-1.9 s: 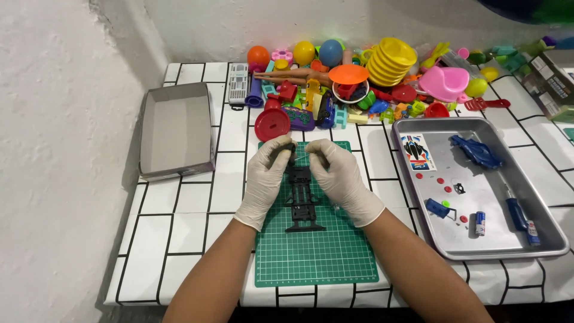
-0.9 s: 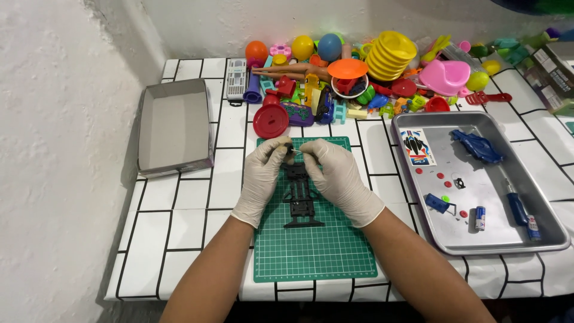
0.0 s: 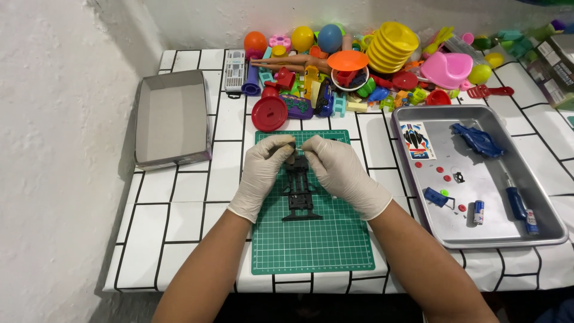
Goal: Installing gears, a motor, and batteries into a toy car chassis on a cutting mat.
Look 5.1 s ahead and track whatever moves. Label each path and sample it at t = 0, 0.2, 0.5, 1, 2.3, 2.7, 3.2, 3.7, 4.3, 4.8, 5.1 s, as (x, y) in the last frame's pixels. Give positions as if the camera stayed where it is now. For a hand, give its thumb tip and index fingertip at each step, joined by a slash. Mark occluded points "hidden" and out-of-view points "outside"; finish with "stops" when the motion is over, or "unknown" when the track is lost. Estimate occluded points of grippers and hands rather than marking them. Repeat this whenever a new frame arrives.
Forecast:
black wheel with metal axle: (294, 146) (295, 147) (293, 142) (286, 138) hidden (289, 142) (286, 143) (288, 146) (286, 147) (294, 140) (304, 145)
left hand: (296, 146)/(295, 137) (298, 147)/(297, 138) (300, 143)/(296, 131) (292, 140)/(287, 129) (295, 139)/(287, 125) (294, 144)/(284, 125) (282, 140)/(281, 132) (297, 154)/(292, 143) (292, 153)/(288, 145) (300, 146)/(291, 130) (312, 152)/(305, 136)
right hand: (312, 153)/(302, 149) (311, 155)/(303, 150) (310, 145)/(304, 134) (317, 136)/(315, 127) (330, 150)/(323, 142) (328, 150)/(324, 141) (330, 149)/(325, 139) (329, 145)/(324, 132) (326, 144)/(322, 132) (302, 149)/(299, 135) (302, 150)/(303, 136)

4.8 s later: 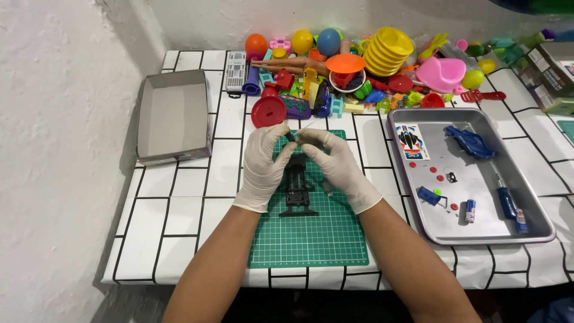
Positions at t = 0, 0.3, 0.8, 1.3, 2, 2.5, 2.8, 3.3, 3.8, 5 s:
black toy car chassis: (297, 185) (297, 185) (297, 185) (297, 185) (294, 162) (287, 151) (286, 150) (288, 151) (294, 154) (298, 158)
black wheel with metal axle: (291, 136) (301, 142) (313, 142) (309, 157) (321, 142) (325, 137) (325, 139) (326, 137) (326, 134) (313, 135)
left hand: (297, 143)/(289, 127) (308, 148)/(301, 133) (281, 152)/(274, 159) (290, 166)/(283, 170) (292, 155)/(286, 138) (284, 145)/(273, 128) (284, 145)/(273, 126) (287, 144)/(276, 126) (290, 148)/(280, 128) (302, 154)/(287, 134)
right hand: (299, 146)/(296, 133) (299, 147)/(300, 133) (313, 148)/(313, 139) (308, 160)/(308, 158) (324, 142)/(319, 135) (325, 138)/(317, 129) (327, 139)/(317, 130) (329, 135)/(320, 128) (327, 137)/(320, 122) (317, 137)/(317, 131)

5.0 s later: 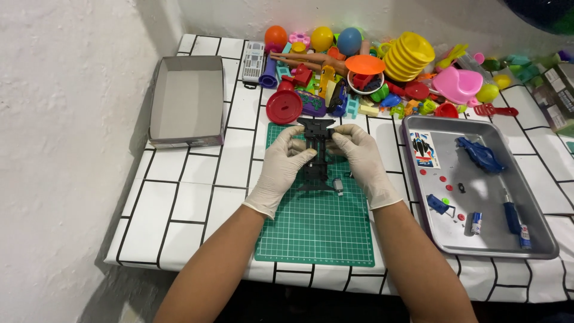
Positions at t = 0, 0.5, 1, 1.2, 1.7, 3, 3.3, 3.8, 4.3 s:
black toy car chassis: (315, 154) (324, 145) (309, 157) (315, 125) (306, 125) (308, 128) (307, 129) (303, 130) (308, 141)
black wheel with metal axle: (330, 133) (331, 119) hidden hidden hidden hidden hidden hidden hidden
left hand: (319, 151)/(304, 130) (314, 140)/(305, 120) (302, 133)/(320, 135) (294, 132)/(309, 114) (294, 148)/(307, 114) (300, 151)/(315, 118) (303, 149)/(316, 124) (301, 140)/(307, 124) (307, 150)/(312, 133)
right hand: (333, 135)/(334, 130) (329, 140)/(332, 120) (319, 144)/(307, 133) (327, 137)/(321, 124) (298, 157)/(304, 136) (301, 159)/(301, 141) (301, 161)/(301, 145) (311, 150)/(312, 132) (358, 125)/(362, 111)

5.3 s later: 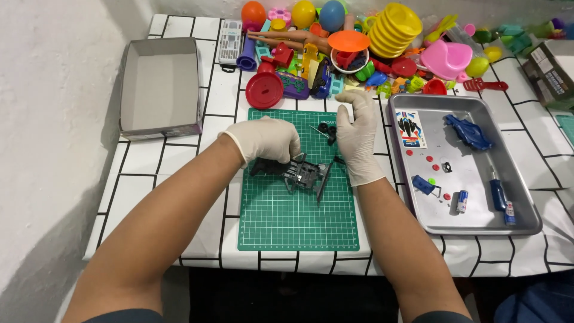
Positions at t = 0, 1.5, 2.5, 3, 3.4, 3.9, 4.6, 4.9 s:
black toy car chassis: (293, 172) (293, 172) (287, 168) stops
left hand: (281, 160)/(293, 162) (267, 147)/(268, 144) (278, 136)/(280, 134) (276, 128)/(280, 127) stops
right hand: (341, 107)/(336, 98) (308, 166)/(311, 166) (296, 152)/(289, 134) (298, 152)/(289, 138) (298, 151)/(289, 146) (298, 145)/(293, 145) (296, 145)/(295, 143) (295, 144)/(290, 131)

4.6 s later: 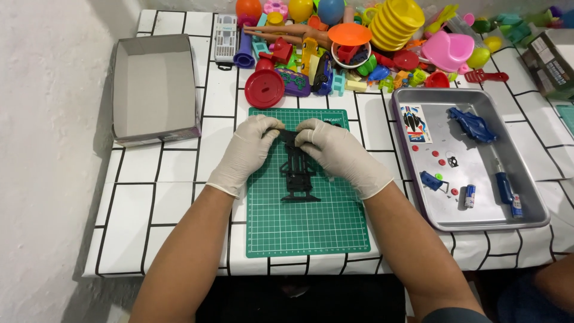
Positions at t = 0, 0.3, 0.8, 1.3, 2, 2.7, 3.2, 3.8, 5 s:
left hand: (278, 132)/(284, 130) (279, 130)/(285, 128) (281, 131)/(287, 128) (281, 130)/(287, 128) (277, 134)/(282, 131) (279, 135)/(281, 135) (278, 135)/(282, 132) (293, 153)/(293, 150) (293, 143)/(302, 128)
right hand: (302, 147)/(302, 145) (301, 146)/(296, 133) (301, 147)/(293, 132) (301, 147)/(295, 130) (307, 149)/(295, 129) (301, 155)/(292, 134) (315, 138)/(302, 127) (313, 153)/(310, 144) (341, 137)/(335, 130)

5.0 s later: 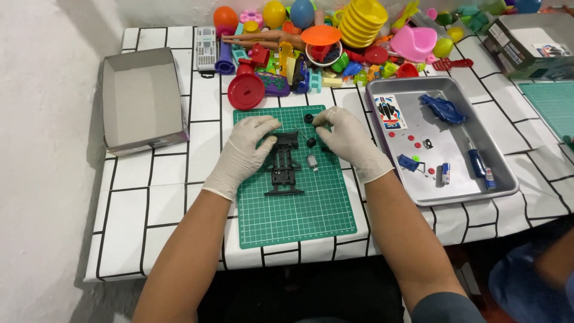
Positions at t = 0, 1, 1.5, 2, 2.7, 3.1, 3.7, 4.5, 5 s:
black toy car chassis: (283, 164) (275, 161) (268, 144) (269, 104) (271, 101) (268, 100) (267, 96) stops
black wheel with metal axle: (311, 143) (311, 143) (311, 143) (278, 137) (278, 134) (279, 134) (280, 132) stops
left hand: (275, 138)/(281, 123) (274, 139)/(282, 134) (249, 134)/(248, 125) (249, 116)/(244, 110) (257, 120)/(243, 109) (255, 120)/(241, 110) (256, 119)/(241, 111) (258, 118)/(242, 111) (261, 117)/(244, 111)
right hand: (320, 130)/(314, 123) (319, 123)/(319, 106) (315, 113)/(305, 97) (277, 141)/(274, 126) (277, 139)/(276, 119) (277, 139)/(277, 121) (276, 139)/(277, 123) (276, 135)/(278, 121) (278, 132)/(278, 119)

